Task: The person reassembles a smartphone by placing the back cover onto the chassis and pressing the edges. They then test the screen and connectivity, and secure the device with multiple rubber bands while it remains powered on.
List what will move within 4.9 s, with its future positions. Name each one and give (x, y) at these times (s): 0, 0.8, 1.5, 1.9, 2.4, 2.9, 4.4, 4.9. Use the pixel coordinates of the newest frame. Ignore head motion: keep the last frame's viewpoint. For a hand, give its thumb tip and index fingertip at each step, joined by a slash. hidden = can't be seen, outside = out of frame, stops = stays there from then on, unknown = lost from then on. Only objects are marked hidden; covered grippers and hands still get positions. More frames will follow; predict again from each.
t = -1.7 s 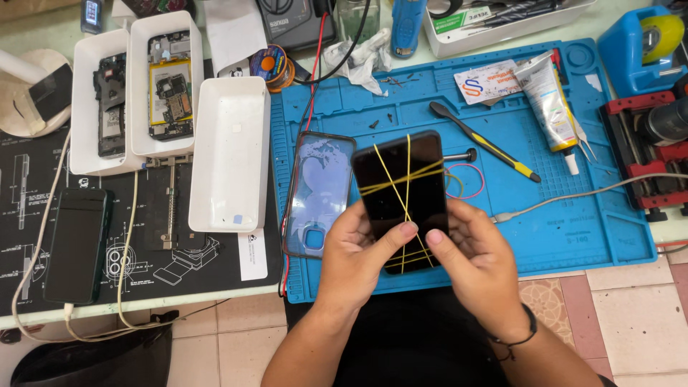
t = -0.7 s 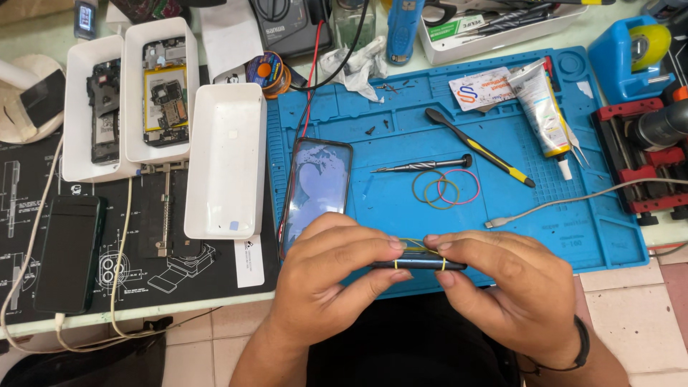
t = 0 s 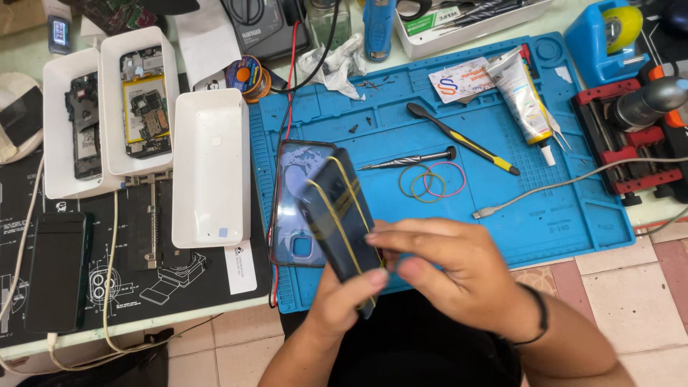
blue smartphone wrapped in rubber bands: (343, 228) (359, 227) (357, 227) (359, 231) (389, 210) (412, 210) (444, 261) (415, 212)
olive-yellow rubber band: (415, 181) (415, 181) (415, 181) (415, 184) hidden hidden (452, 235) (408, 341)
yellow rubber band: (428, 187) (445, 197) (475, 148) (492, 119) stops
left hand: (387, 281)/(391, 231) (366, 249)/(380, 219) (375, 265)/(343, 193) (382, 271)/(350, 200) (421, 265)/(349, 190) (389, 291)/(421, 225) (401, 321)/(424, 248) (404, 265)/(393, 200)
right hand: (407, 259)/(395, 235) (466, 195)/(455, 190) (474, 178)/(466, 163) (423, 214)/(405, 195) (424, 237)/(406, 190) (440, 202)/(424, 177) (472, 269)/(470, 142) outside

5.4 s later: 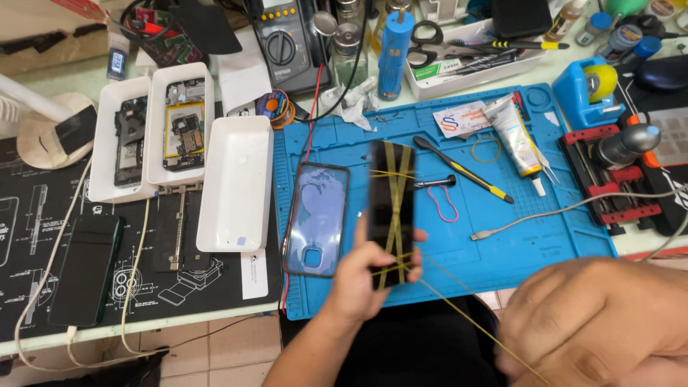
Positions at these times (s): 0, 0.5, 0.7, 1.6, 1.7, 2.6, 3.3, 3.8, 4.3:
blue smartphone wrapped in rubber bands: (391, 213) (387, 186) (427, 235) (442, 273) (443, 275) (432, 228) (394, 232) (391, 211) (388, 192)
olive-yellow rubber band: (468, 317) (467, 242) (492, 206) (442, 273) (441, 274) (421, 244) hidden hidden hidden
left hand: (384, 255)/(393, 205) (396, 246)/(363, 190) (399, 271)/(424, 239) (406, 308)/(420, 267) (423, 315)/(421, 266) (395, 259)/(403, 239) (369, 244)/(358, 228) unknown
right hand: (573, 377)/(538, 373) (494, 238)/(474, 155) (474, 239)/(452, 168) (458, 263)/(458, 236) (462, 258)/(461, 235) (444, 235)/(438, 204) (399, 246)/(406, 203) unknown

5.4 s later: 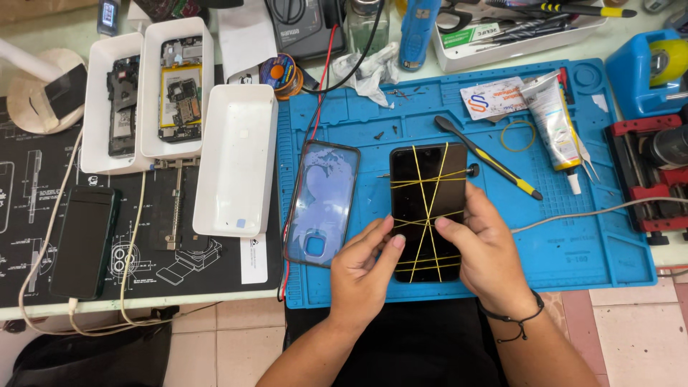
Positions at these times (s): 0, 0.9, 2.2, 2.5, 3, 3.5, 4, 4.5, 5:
blue smartphone wrapped in rubber bands: (428, 212) (422, 219) (414, 210) (413, 212) (300, 243) (196, 249) (293, 197) (343, 201) (373, 231)
phone case with anime print: (321, 203) (321, 203) (321, 203) (321, 203) (321, 203) (365, 204) (359, 204) (356, 202) (380, 230)
olive-yellow rubber band: (428, 221) (422, 226) (413, 219) (412, 220) (302, 241) (198, 249) hidden hidden hidden
left hand: (401, 244)/(395, 215) (399, 247)/(389, 205) (393, 239)/(384, 198) (402, 253)/(378, 190) (290, 249)/(335, 218) (177, 258)/(240, 214) (265, 200)/(330, 167) (345, 203)/(366, 177) (367, 223)/(388, 213)
right hand: (441, 219)/(441, 177) (456, 205)/(452, 181) (446, 224)/(444, 200) (430, 237)/(439, 207) (382, 217)/(361, 200) (388, 223)/(370, 203) (369, 188)/(354, 183) (369, 189)/(379, 173) (400, 171)/(391, 169)

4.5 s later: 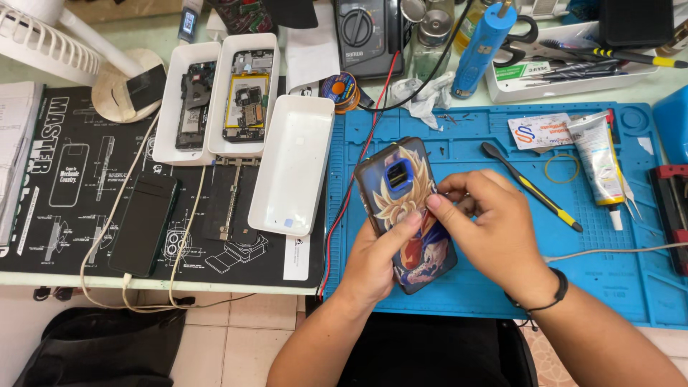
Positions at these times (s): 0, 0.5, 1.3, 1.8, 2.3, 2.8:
blue smartphone wrapped in rubber bands: (406, 213) (430, 244) (395, 206) (425, 244) (430, 236) (438, 247)
phone case with anime print: (407, 215) (433, 243) (409, 205) (445, 240) (434, 234) (436, 251)
left hand: (412, 215)/(430, 193) (427, 235)/(443, 228) (370, 213)/(385, 186) (353, 198)/(380, 189) (370, 209)/(378, 209) (393, 248)/(373, 225)
right hand: (432, 204)/(441, 190) (465, 191)/(453, 189) (401, 297)/(422, 199) (505, 288)/(419, 250) (459, 277)/(456, 238) (462, 255)/(457, 228)

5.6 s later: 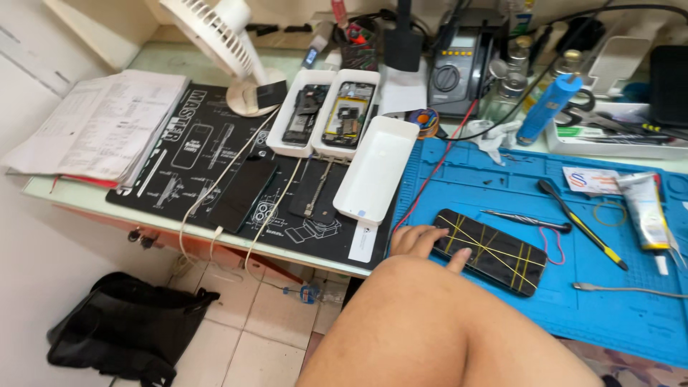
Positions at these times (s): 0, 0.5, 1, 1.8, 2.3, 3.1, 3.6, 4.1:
blue smartphone wrapped in rubber bands: (487, 253) (487, 253) (487, 253) (483, 219) (497, 206) (505, 201) (501, 214) (497, 218)
phone case with anime print: (487, 255) (487, 255) (487, 255) (483, 221) (499, 204) (505, 200) (501, 212) (497, 218)
olive-yellow rubber band: (482, 248) (482, 248) (482, 248) (484, 224) (490, 216) (495, 207) (493, 219) (491, 223)
left hand: (466, 255)/(444, 232) (463, 259)/(442, 237) (454, 261)/(433, 234) (443, 215)/(422, 195) (447, 189)/(453, 182) (448, 167)/(453, 169) (454, 186)/(454, 184) (471, 208)/(446, 186)

